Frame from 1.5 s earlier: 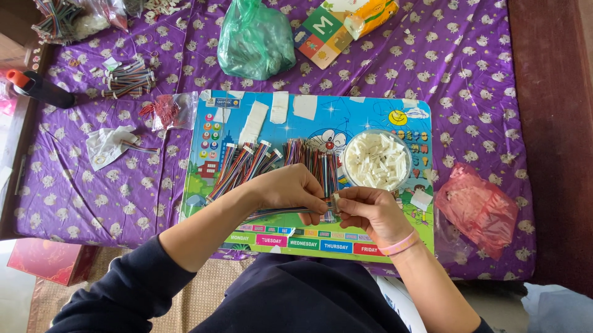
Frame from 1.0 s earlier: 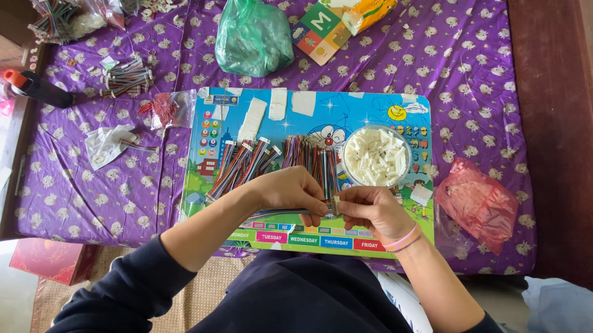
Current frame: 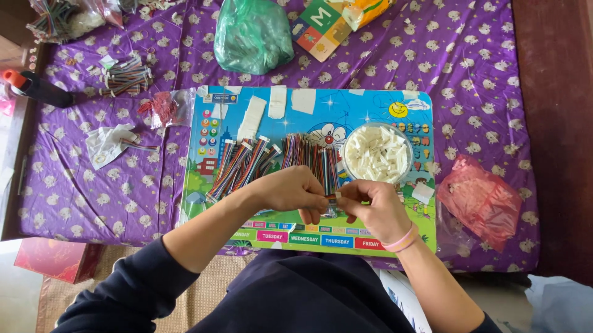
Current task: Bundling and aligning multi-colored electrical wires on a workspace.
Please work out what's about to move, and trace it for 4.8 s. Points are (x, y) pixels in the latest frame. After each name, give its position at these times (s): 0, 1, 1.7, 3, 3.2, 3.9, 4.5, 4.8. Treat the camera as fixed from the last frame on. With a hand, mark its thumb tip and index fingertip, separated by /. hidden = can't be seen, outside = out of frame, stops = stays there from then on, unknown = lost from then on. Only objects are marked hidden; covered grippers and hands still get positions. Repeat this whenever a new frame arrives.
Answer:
multicolored ribbon cable: (287, 209) (239, 172) (220, 165) stops
multicolored ribbon cable: hidden hidden hidden (309, 173) (311, 169) (317, 139) (318, 143) (317, 166)
small white plastic connector: (337, 196) hidden (251, 161) stops
left hand: (328, 204)/(329, 215) (275, 175)/(274, 178) (296, 223)/(294, 222) (311, 200)/(304, 203) (315, 196)/(306, 196) (329, 168)/(333, 171) (329, 151)/(334, 156) (316, 122)/(325, 125)
right hand: (336, 201)/(334, 199) (339, 189)/(340, 187) (381, 158)/(383, 152) (312, 199)/(313, 202) (314, 197)/(312, 202) (326, 179)/(327, 188) (322, 183)/(325, 193) (321, 199)/(326, 211)

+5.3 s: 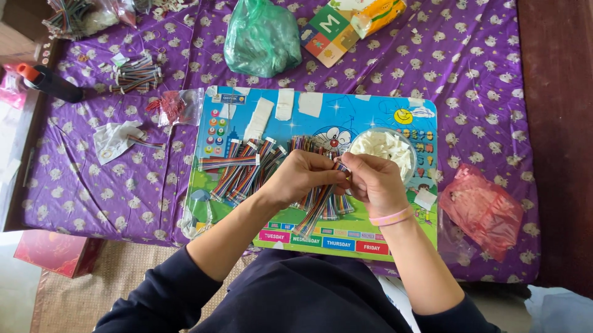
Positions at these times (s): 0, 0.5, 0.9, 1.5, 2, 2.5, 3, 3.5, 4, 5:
multicolored ribbon cable: (320, 200) (314, 196) (302, 197) (298, 206) (292, 206) (290, 201) (288, 202) (286, 204) (287, 206) (313, 191)
small white plastic connector: hidden hidden (354, 188) (351, 188) (345, 190) (344, 191) (341, 190) (338, 194) (335, 193) (340, 192)
left hand: (346, 176)/(345, 179) (346, 174)/(347, 180) (333, 173)/(336, 176) (338, 197)/(342, 200) (333, 197)/(335, 200) (330, 198)/(332, 200) (330, 199)/(330, 201) (330, 202)/(328, 203) (329, 202)/(328, 206) (328, 194)/(328, 204)
right hand: (345, 156)/(343, 167) (349, 157)/(346, 161) (354, 170)/(341, 163) (342, 191)/(335, 185) (352, 192)/(343, 188) (351, 194)/(342, 189) (346, 194)/(338, 187) (340, 199)/(337, 193) stops

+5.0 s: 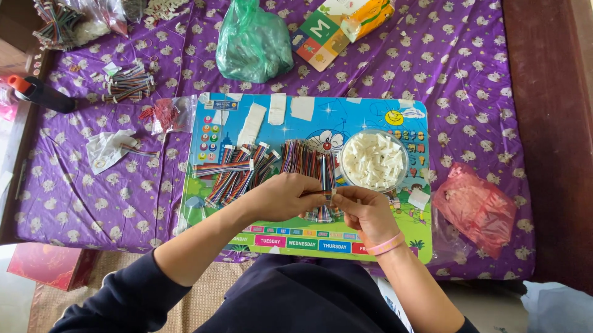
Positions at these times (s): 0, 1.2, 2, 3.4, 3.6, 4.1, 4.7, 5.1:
multicolored ribbon cable: (306, 194) (271, 194) (234, 171) stops
multicolored ribbon cable: hidden hidden (324, 187) (318, 161) (319, 168) (319, 208) stops
small white plastic connector: (334, 194) (307, 191) (263, 159) stops
left hand: (322, 196)/(322, 207) (304, 195)/(304, 203) (321, 209)/(319, 214) (315, 129)/(323, 134) (318, 130)/(327, 135) (346, 178)/(344, 182) (345, 182)/(343, 186) (340, 182)/(339, 185)
right hand: (333, 197)/(333, 193) (322, 197)/(320, 197) (326, 216)/(327, 218) (325, 200)/(330, 212) (329, 196)/(330, 209) (340, 156)/(340, 169) (341, 156)/(355, 185) (343, 160)/(357, 195)

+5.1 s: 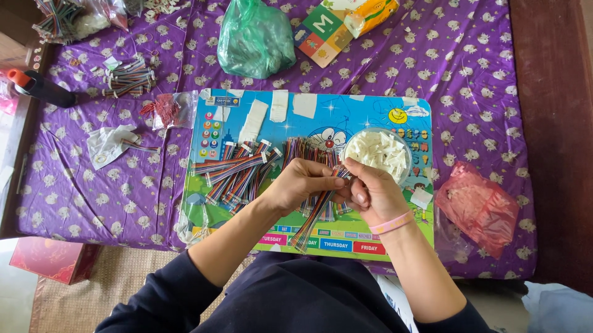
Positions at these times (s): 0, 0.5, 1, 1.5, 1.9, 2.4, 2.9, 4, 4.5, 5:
multicolored ribbon cable: (317, 209) (315, 211) (308, 205) (302, 203) (298, 213) (290, 213) (288, 208) (289, 206) (287, 207) (285, 210)
small white plastic connector: hidden hidden hidden (349, 187) (354, 192) (339, 197) (341, 198) (341, 204) (339, 203) (336, 199)
left hand: (342, 182)/(341, 185) (345, 183)/(343, 186) (342, 179)/(343, 185) (332, 181)/(335, 184) (334, 201)/(337, 204) (328, 211)/(329, 213) stops
right hand: (345, 160)/(359, 195) (351, 162)/(346, 187) (343, 161)/(340, 180) (349, 189)/(343, 171) (345, 197)/(339, 181) (343, 198)/(337, 193) (347, 200)/(339, 194) (348, 204)/(340, 197) (345, 206)/(339, 197) (341, 203)/(336, 196)

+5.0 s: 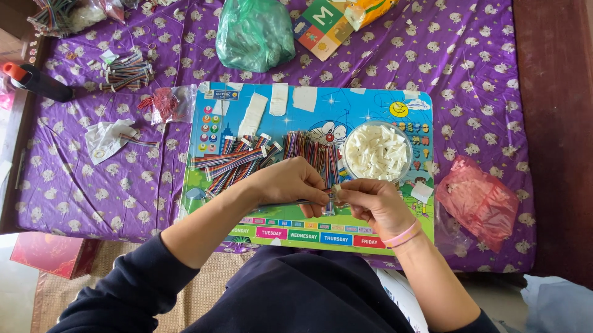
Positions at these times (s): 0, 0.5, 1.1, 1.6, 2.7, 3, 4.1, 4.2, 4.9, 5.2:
multicolored ribbon cable: (285, 203) (296, 204) (302, 199) (314, 184) (305, 190) (292, 188) (247, 166) stops
left hand: (329, 202)/(328, 206) (329, 200)/(330, 208) (327, 197)/(326, 209) (336, 186)/(324, 183) (326, 186)/(314, 194) (323, 184)/(316, 196) (338, 172)/(336, 175) (350, 178)/(340, 188) (342, 169)/(340, 183) (341, 170)/(340, 180)
right hand: (342, 196)/(337, 189) (337, 198)/(335, 189) (335, 196)/(333, 190) (346, 186)/(345, 182) (340, 192)/(339, 186) (340, 187)/(339, 186) (341, 184)/(335, 185) (338, 185)/(334, 186) (334, 186)/(337, 192) (331, 194)/(338, 199)

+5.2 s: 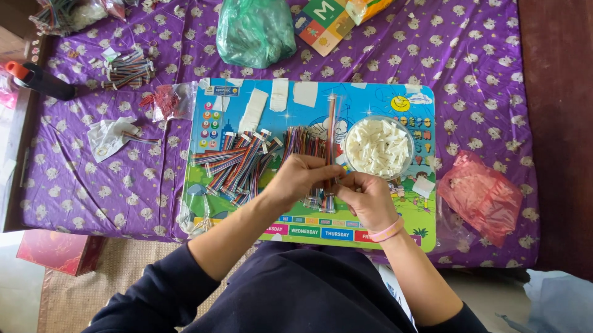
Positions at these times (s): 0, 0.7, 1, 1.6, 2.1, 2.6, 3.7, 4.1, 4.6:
multicolored ribbon cable: (331, 143) (328, 194) (324, 197) (321, 200) (317, 202) (317, 200) (312, 200) (298, 194) (295, 207)
left hand: (340, 166)/(340, 176) (351, 171)/(350, 174) (349, 178)/(344, 181) (345, 181)/(340, 185) (347, 183)/(342, 186) (342, 182)/(338, 186) (345, 177)/(345, 183) (334, 166)/(336, 171) (332, 195)/(335, 200)
right hand: (331, 189)/(338, 195) (351, 146)/(351, 166) (346, 148)/(350, 169) (346, 153)/(354, 178) (341, 154)/(361, 184) (352, 150)/(369, 195) (344, 155)/(341, 178) (351, 178)/(342, 163) (348, 179)/(344, 172)

